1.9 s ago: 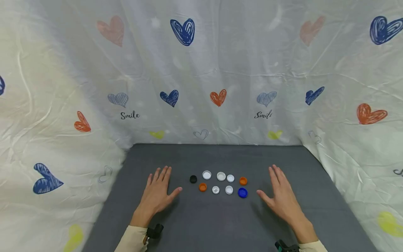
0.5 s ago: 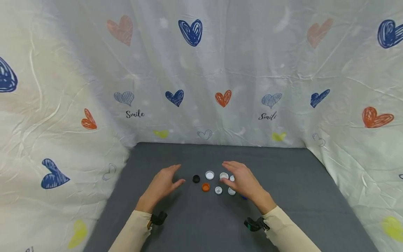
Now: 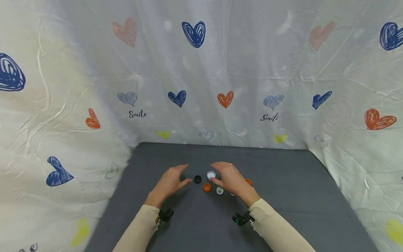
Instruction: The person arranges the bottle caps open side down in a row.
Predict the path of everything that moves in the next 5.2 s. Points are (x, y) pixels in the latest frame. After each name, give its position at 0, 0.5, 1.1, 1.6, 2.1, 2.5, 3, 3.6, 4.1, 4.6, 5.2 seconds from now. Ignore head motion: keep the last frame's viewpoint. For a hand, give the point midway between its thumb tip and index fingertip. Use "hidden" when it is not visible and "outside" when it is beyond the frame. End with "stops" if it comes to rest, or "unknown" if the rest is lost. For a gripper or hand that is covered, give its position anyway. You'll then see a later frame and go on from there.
black bottle cap: (198, 179) (198, 179) (198, 179) (198, 179) (198, 177) (197, 173) (200, 171) (201, 176) (202, 189) (204, 194) (203, 196)
left hand: (188, 174) (192, 175) (195, 176) (196, 179) (195, 177) (195, 174) (198, 172) (198, 178) (199, 190) (199, 196) (199, 195)
right hand: (209, 174) (201, 174) (198, 176) (198, 181) (197, 179) (196, 175) (199, 173) (200, 178) (202, 190) (203, 194) (201, 195)

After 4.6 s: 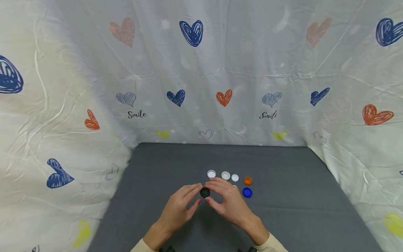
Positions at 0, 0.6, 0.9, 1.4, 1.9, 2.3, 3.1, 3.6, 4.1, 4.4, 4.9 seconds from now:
black bottle cap: (205, 193) (204, 195) (202, 195) (202, 196) (204, 200) (200, 201) (190, 211) (188, 215) (188, 218) stops
left hand: (199, 194) (199, 194) (199, 196) (199, 199) (198, 200) (196, 202) (187, 213) (185, 217) (185, 221) (185, 221) (185, 207)
right hand: (203, 193) (202, 194) (203, 194) (203, 198) (204, 200) (200, 202) (189, 213) (189, 217) (189, 220) (189, 221) (194, 209)

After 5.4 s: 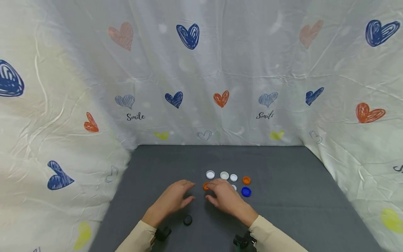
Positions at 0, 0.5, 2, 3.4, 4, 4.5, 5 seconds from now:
left hand: (194, 192) (200, 186) (204, 188) (203, 186) (206, 185) (208, 186) (208, 193)
right hand: (204, 192) (209, 185) (209, 189) (207, 187) (207, 185) (208, 186) (210, 193)

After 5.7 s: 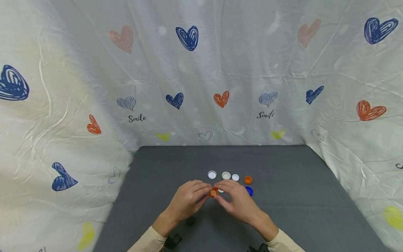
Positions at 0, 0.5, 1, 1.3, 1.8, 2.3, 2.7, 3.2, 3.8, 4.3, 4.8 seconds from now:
orange bottle cap: (213, 193) (213, 192) (211, 188) (212, 190) (213, 191) (213, 192) (213, 198) (210, 211) (207, 222) (206, 227) (206, 228)
left hand: (210, 193) (210, 193) (208, 190) (208, 192) (208, 191) (210, 193) (211, 200) (207, 212) (204, 224) (203, 229) (202, 218)
right hand: (212, 193) (213, 192) (215, 191) (213, 193) (214, 193) (214, 194) (213, 200) (210, 212) (207, 225) (206, 230) (209, 222)

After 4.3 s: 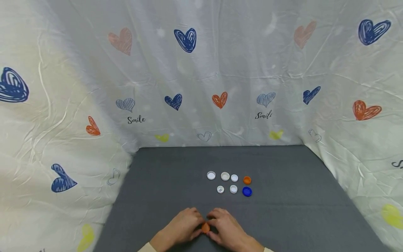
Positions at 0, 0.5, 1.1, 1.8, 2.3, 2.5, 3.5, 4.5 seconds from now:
left hand: (202, 229) (202, 218) (208, 195) (213, 187) (216, 190) (216, 191) (215, 191) (218, 183)
right hand: (206, 230) (208, 222) (222, 194) (225, 188) (224, 189) (223, 190) (222, 191) (221, 183)

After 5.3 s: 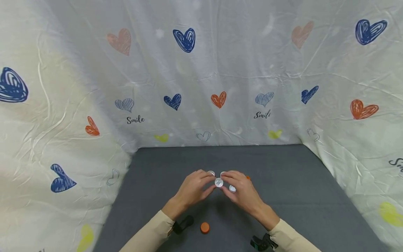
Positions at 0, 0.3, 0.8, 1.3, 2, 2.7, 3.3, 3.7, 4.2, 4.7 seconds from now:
small white bottle cap: (219, 183) (218, 186) (218, 185) (218, 184) (216, 186) (218, 185) (224, 195) (227, 212) (225, 226) (225, 230)
left hand: (215, 184) (214, 187) (214, 186) (215, 185) (214, 187) (215, 187) (222, 197) (224, 213) (223, 227) (222, 231)
right hand: (219, 184) (219, 187) (218, 187) (218, 186) (218, 187) (218, 188) (224, 197) (227, 214) (224, 228) (223, 231)

